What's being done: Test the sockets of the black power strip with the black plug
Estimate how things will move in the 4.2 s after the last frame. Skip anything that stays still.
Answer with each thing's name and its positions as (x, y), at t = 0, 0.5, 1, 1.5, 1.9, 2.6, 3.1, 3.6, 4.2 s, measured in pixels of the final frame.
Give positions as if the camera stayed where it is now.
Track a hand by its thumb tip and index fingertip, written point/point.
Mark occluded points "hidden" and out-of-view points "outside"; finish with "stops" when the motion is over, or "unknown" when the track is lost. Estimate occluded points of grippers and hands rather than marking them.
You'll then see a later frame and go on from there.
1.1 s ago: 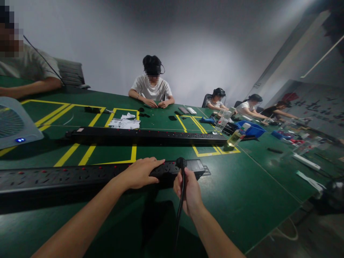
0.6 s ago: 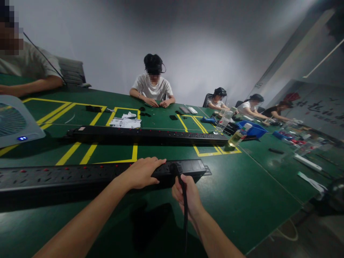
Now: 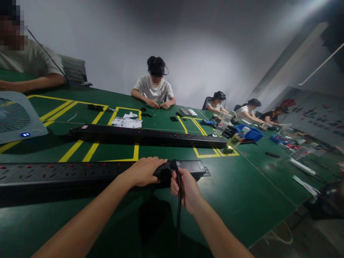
right hand: (178, 168)/(174, 175) (177, 166)/(170, 173) (176, 161)/(169, 174) (172, 161)/(168, 177) (177, 150)/(178, 159) (175, 151)/(174, 153) (176, 168)/(168, 179) (174, 171)/(169, 180) (174, 170)/(169, 178)

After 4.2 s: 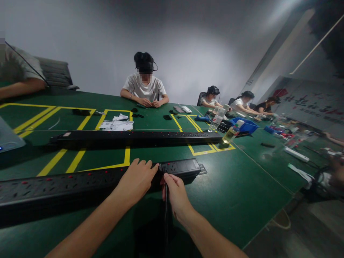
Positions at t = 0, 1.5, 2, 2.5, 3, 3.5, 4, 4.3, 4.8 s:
black plug with cord: (163, 169) hidden hidden (178, 164) (198, 163) (204, 170) (187, 160) (194, 159) (199, 158)

